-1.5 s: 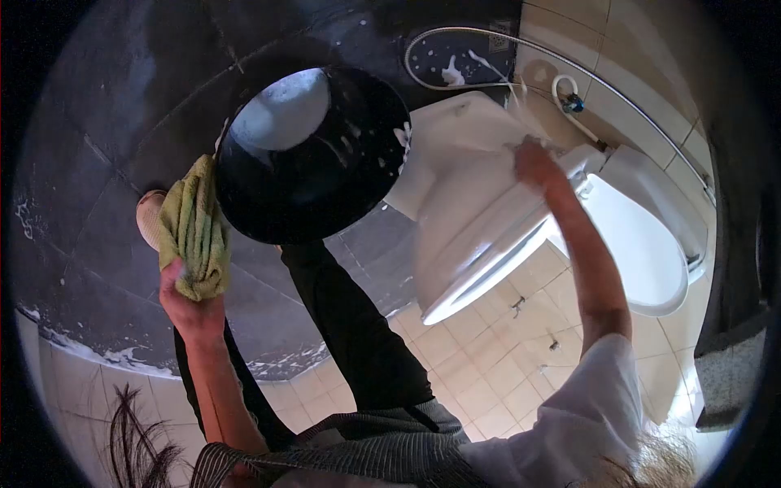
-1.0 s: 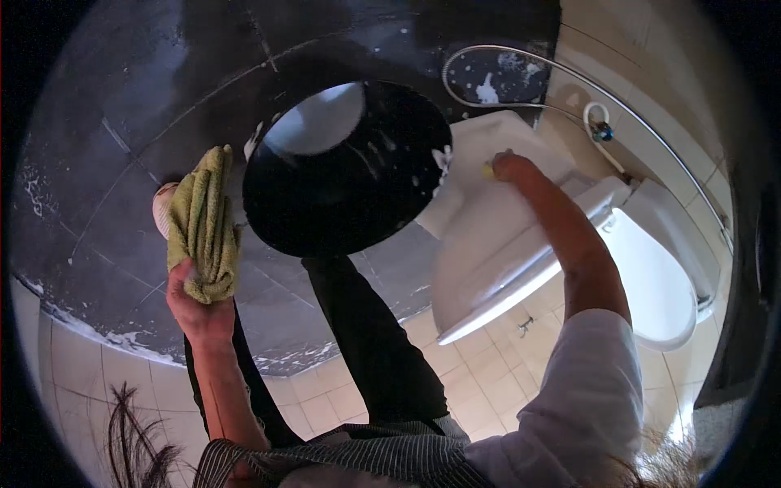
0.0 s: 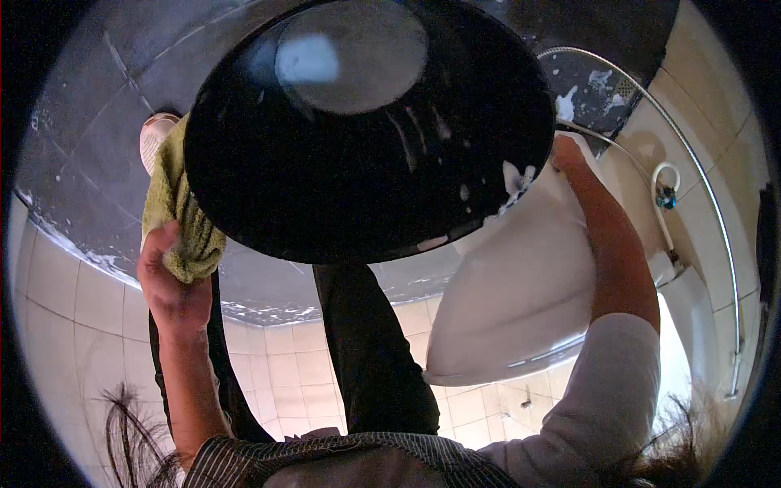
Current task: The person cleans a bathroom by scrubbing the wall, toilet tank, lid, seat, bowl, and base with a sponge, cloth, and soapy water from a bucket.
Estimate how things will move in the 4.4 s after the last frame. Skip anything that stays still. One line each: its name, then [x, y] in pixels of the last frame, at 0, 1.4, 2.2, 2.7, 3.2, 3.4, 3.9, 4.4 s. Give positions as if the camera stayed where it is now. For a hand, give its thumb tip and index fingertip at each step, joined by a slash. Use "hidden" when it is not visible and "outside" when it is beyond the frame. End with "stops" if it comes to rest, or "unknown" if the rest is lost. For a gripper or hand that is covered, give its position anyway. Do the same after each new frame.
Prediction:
green cloth: [181, 210] [193, 189] [175, 193] [175, 201] [193, 201] [193, 202] [203, 224] [211, 243]
yellow sponge: hidden hidden [479, 215] [582, 211] [574, 248] [633, 281] [620, 236] [610, 212]
left hand: [175, 232]/[175, 208] [241, 243]/[218, 200] [208, 253]/[193, 207] [201, 252]/[191, 212] [230, 247]/[216, 205] [234, 244]/[221, 203] [236, 241]/[227, 211] [234, 240]/[228, 223]
right hand: [547, 125]/[552, 122] [398, 165]/[407, 154] [480, 209]/[487, 196] [583, 214]/[583, 210] [575, 277]/[576, 263] [635, 287]/[639, 271] [664, 245]/[667, 241] [622, 204]/[625, 193]

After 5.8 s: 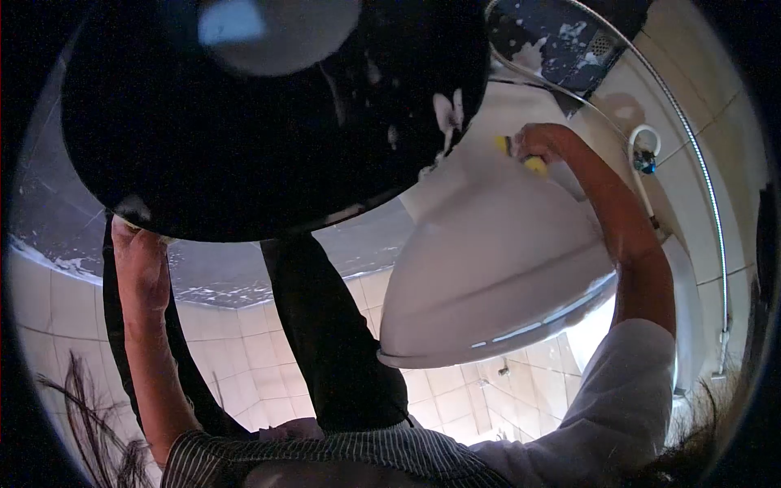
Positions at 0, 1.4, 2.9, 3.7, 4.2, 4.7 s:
green cloth: [132, 228] [135, 223] [122, 196] [72, 236] [67, 291] hidden
yellow sponge: [520, 152] hidden hidden hidden outside hidden
left hand: [159, 209]/[159, 185] [162, 209]/[155, 187] [151, 219]/[140, 175] [104, 268]/[94, 215] [104, 288]/[90, 234] unknown
right hand: [519, 154]/[523, 150] [433, 96]/[438, 88] [409, 98]/[405, 82] [587, 185]/[592, 183] [389, 336]/[396, 322] [550, 422]/[595, 400]

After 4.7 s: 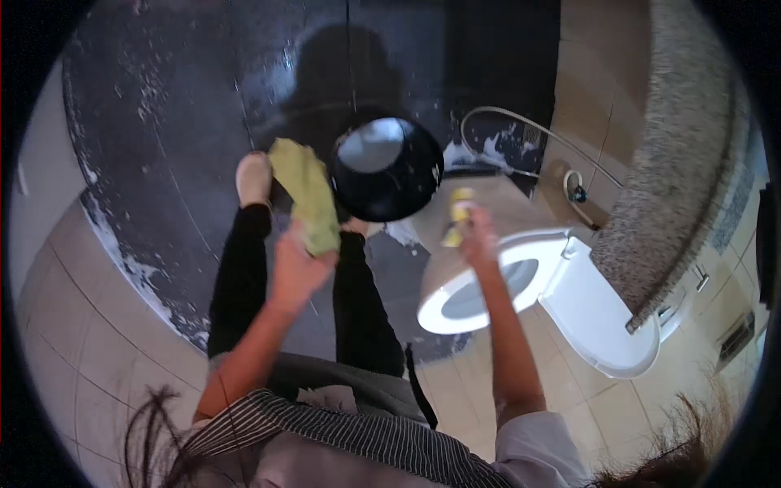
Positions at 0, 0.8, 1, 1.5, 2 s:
green cloth: [306, 195] [280, 236] [276, 157] hidden hidden
yellow sponge: [459, 216] [313, 147] stops
left hand: [330, 245]/[327, 215] [283, 282]/[294, 224] [262, 185]/[255, 151] [734, 284]/[750, 262] [739, 273]/[760, 244]
right hand: [468, 218]/[470, 199] [320, 191]/[327, 181] [306, 172]/[310, 155] [653, 255]/[662, 251] [688, 241]/[682, 237]

